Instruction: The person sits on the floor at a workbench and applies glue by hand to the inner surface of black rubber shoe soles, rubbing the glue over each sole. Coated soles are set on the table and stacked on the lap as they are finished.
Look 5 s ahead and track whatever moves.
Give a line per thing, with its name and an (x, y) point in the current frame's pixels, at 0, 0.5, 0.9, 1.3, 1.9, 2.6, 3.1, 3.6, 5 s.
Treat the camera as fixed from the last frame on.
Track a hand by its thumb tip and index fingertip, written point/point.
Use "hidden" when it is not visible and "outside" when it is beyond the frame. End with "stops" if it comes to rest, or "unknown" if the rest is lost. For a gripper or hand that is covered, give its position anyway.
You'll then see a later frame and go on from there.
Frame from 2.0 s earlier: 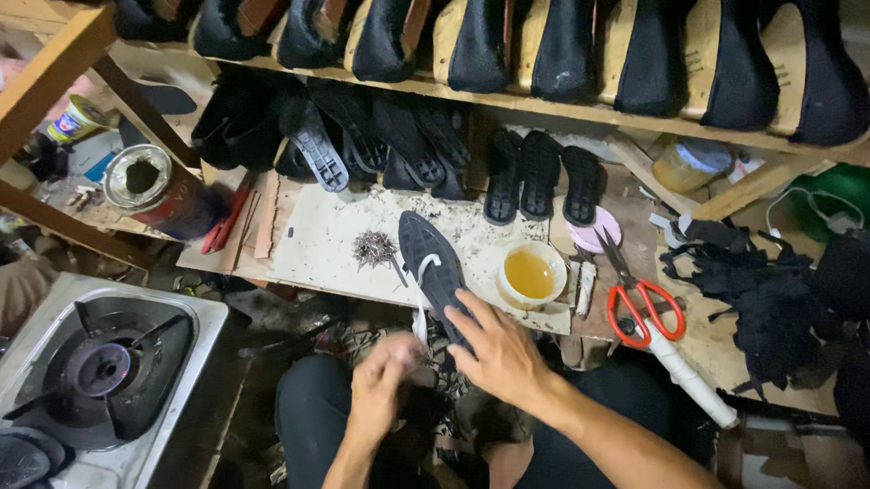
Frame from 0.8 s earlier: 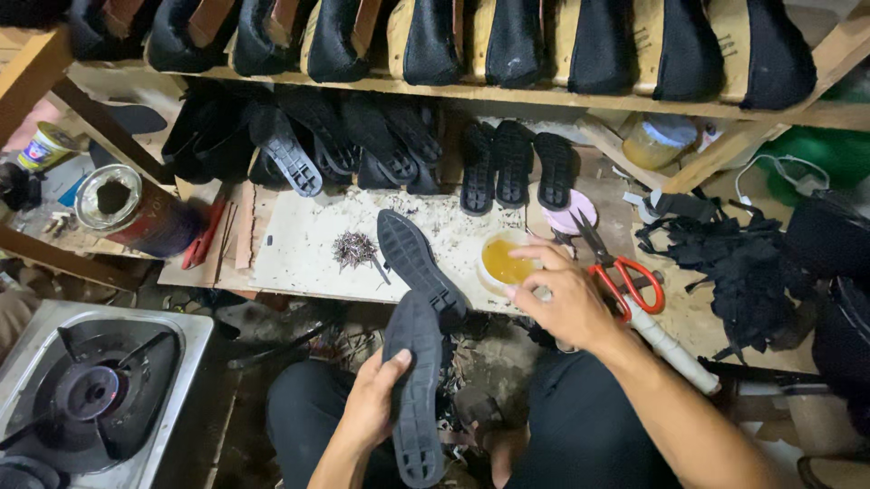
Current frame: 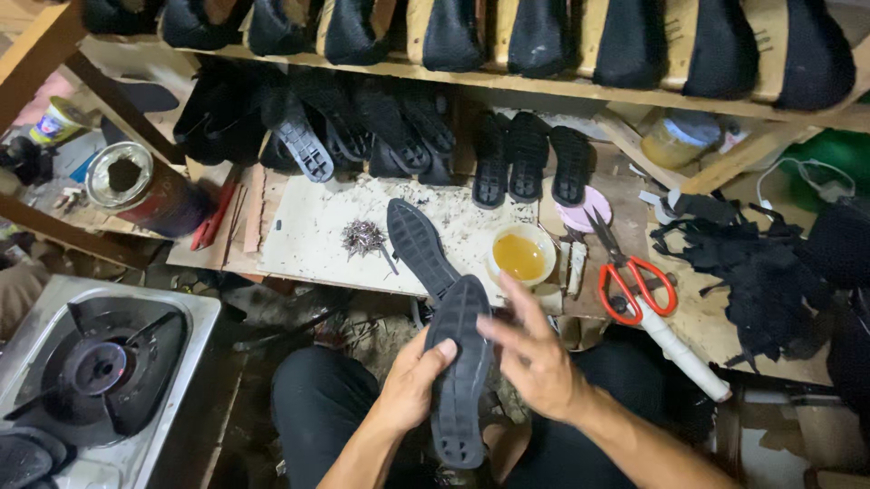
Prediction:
black rubber shoe sole: (459, 369) (457, 330) (438, 338) (453, 333) (446, 328) (428, 349) (450, 380) (446, 379) (436, 345)
left hand: (448, 346)/(464, 323) (458, 361)/(463, 326) (441, 374)/(443, 320) (448, 377)/(459, 322) (442, 350)/(452, 307) (402, 352)/(435, 333) (456, 375)/(460, 330) (448, 369)/(457, 323) (438, 374)/(445, 324)
right hand: (504, 348)/(475, 324) (495, 334)/(495, 301) (510, 282)/(523, 260) (496, 363)/(473, 330) (497, 357)/(474, 358) (519, 331)/(531, 263) (513, 281)/(514, 252) (520, 294)/(529, 292) (515, 290)/(525, 285)

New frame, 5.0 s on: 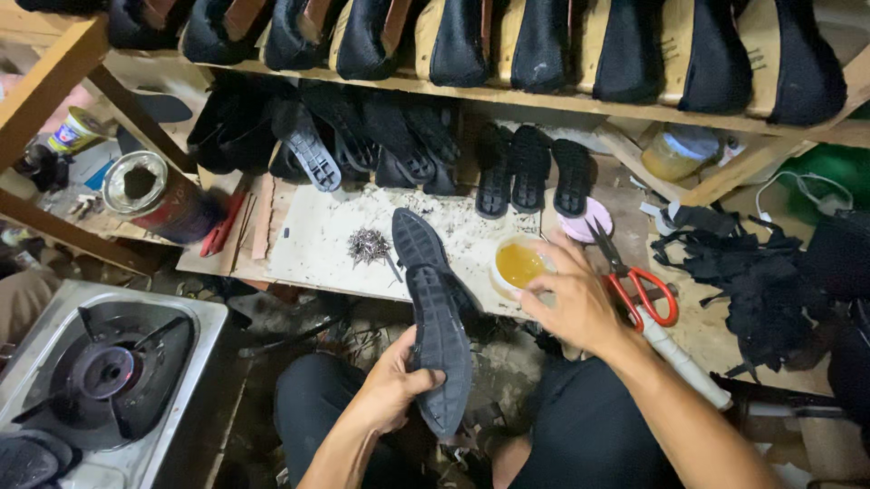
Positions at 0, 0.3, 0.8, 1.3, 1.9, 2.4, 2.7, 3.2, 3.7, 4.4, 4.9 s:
black rubber shoe sole: (440, 350) (460, 355) (456, 339) (464, 326) (453, 319) (431, 393) (436, 386) (450, 371) (436, 337) (629, 163) (617, 173)
left hand: (442, 379)/(449, 330) (455, 380)/(467, 327) (457, 374)/(462, 315) (469, 360)/(466, 295) (479, 396)/(467, 323) (373, 361)/(448, 345) (375, 352)/(447, 336) (375, 342)/(462, 322) (378, 330)/(407, 280) (383, 360)/(425, 331) (385, 369)/(421, 349)
right hand: (518, 297)/(528, 292) (503, 388)/(479, 359) (519, 372)/(492, 365) (519, 345)/(494, 328) (504, 363)/(512, 302) (516, 308)/(530, 285) (507, 328)/(503, 302) (480, 365)/(471, 324) (447, 436)/(457, 368) (610, 179)/(652, 148) (552, 223)/(565, 189)

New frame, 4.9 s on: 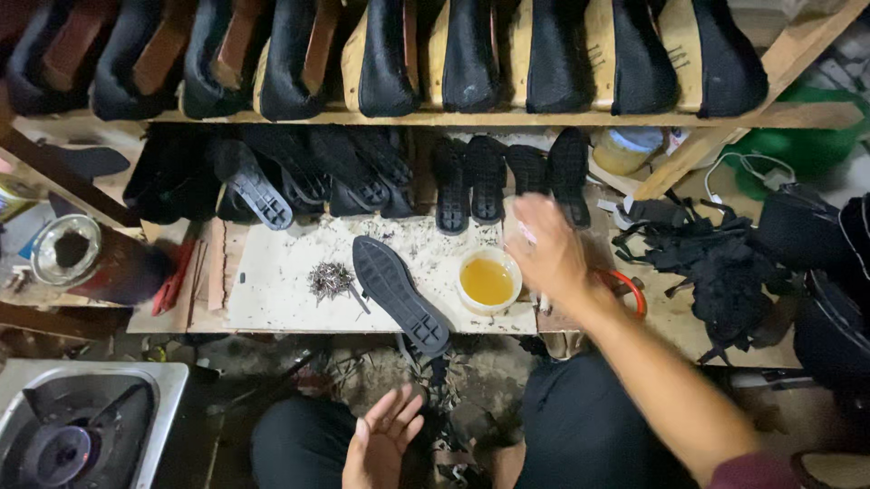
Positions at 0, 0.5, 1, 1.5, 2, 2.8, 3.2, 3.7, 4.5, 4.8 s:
black rubber shoe sole: (400, 293) (387, 298) (402, 370) (455, 425) (419, 422) (445, 432) (431, 393) (441, 379) (413, 373) (406, 361)
left hand: (359, 411)/(395, 382) (373, 386)/(406, 365) (415, 377)/(425, 366) (462, 439)/(462, 399) (421, 410)/(436, 411) (442, 407)/(461, 381) (420, 374)/(432, 347) (444, 405)/(453, 363) (415, 393)/(419, 349) (413, 390)/(417, 346)
right hand: (506, 240)/(515, 205) (415, 345)/(408, 310) (449, 381)/(457, 315) (452, 353)/(458, 311) (471, 327)/(483, 282) (502, 352)/(467, 343) (487, 404)/(460, 398) (485, 374)/(469, 338) (498, 336)/(487, 316) (478, 352)/(472, 334)

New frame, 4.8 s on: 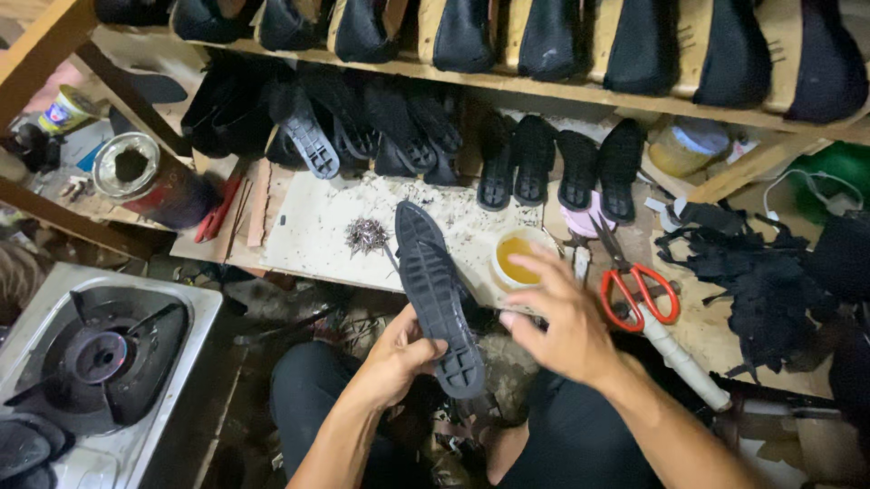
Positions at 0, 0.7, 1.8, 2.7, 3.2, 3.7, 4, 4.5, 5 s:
black rubber shoe sole: (442, 318) (420, 286) (457, 350) (467, 380) (458, 352) (456, 340) (439, 313) (441, 306) (430, 370)
left hand: (441, 348)/(449, 308) (441, 307)/(432, 281) (453, 355)/(454, 319) (467, 386)/(473, 318) (455, 378)/(463, 319) (452, 373)/(455, 306) (447, 349)/(444, 285) (450, 325)/(436, 273) (377, 338)/(437, 322)
right hand: (511, 322)/(508, 304) (491, 362)/(469, 348) (514, 296)/(528, 265) (516, 335)/(489, 315) (500, 354)/(485, 327) (513, 347)/(485, 332) (510, 353)/(481, 352) (505, 368)/(469, 366) (508, 342)/(490, 293)

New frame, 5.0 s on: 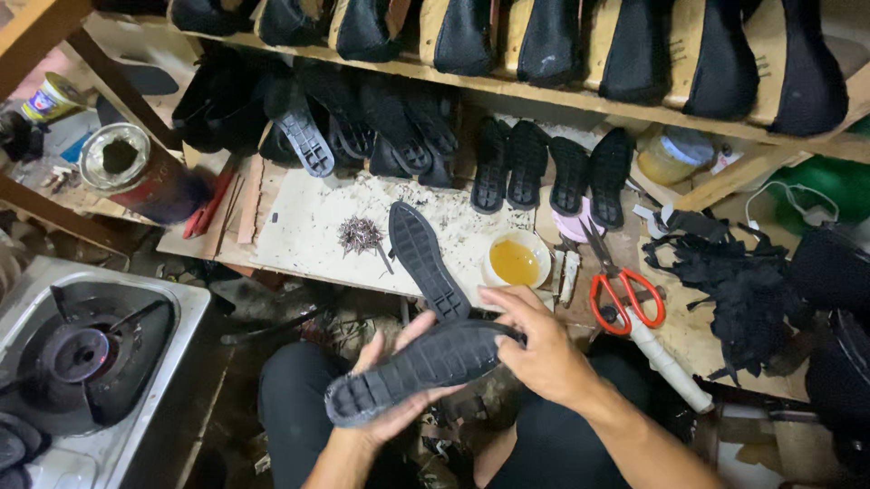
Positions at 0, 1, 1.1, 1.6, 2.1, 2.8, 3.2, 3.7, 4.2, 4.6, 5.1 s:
black rubber shoe sole: (424, 369) (454, 373) (449, 372) (431, 349) (437, 373) (449, 320) (575, 220) (647, 198) (646, 225) stops
black rubber shoe sole: (427, 261) (427, 261) (427, 261) (427, 261) (427, 261) (427, 261) (427, 261) (427, 261) (427, 261) (427, 261) (434, 278)
left hand: (372, 336)/(432, 322) (367, 337)/(460, 311) (362, 335)/(456, 309) (344, 319)/(430, 284) (337, 342)/(441, 309) (386, 338)/(419, 283) (375, 351)/(415, 312) (369, 366)/(414, 335) (386, 370)/(417, 343) (392, 369)/(418, 350) (392, 316)/(407, 299)
right hand: (502, 343)/(485, 294) (451, 437)/(437, 390) (463, 397)/(447, 361) (423, 451)/(411, 401) (484, 346)/(480, 315) (464, 411)/(472, 335) (605, 291)/(634, 242) (634, 219)/(669, 178) (630, 254)/(656, 222) (486, 310)/(489, 287) (443, 328)/(453, 290)

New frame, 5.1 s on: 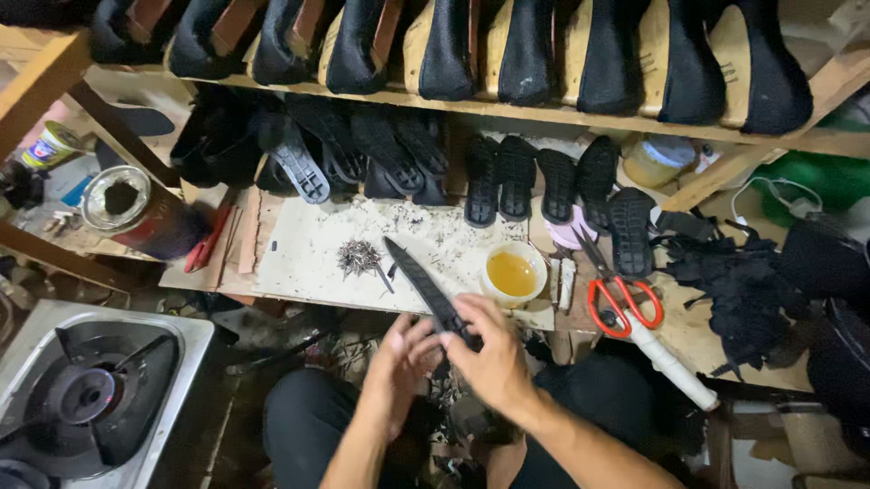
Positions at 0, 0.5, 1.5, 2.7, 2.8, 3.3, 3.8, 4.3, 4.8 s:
black rubber shoe sole: (432, 295) (404, 345) (449, 387) (430, 349) (439, 352) (449, 347) (424, 320) (454, 392) (441, 385)
left hand: (394, 335)/(409, 317) (410, 339)/(420, 342) (446, 365)/(457, 337) (431, 381)/(440, 348) (437, 382)/(449, 347) (444, 368)/(457, 333) (434, 335)/(430, 310) (392, 377)/(438, 368) (436, 385)/(435, 342)
right hand: (445, 343)/(453, 305) (498, 313)/(505, 265) (510, 368)/(479, 353) (508, 311)/(517, 302) (507, 337)/(502, 325) (499, 367)/(473, 363) (488, 384)/(461, 368) (509, 340)/(507, 279) (500, 316)/(505, 279)

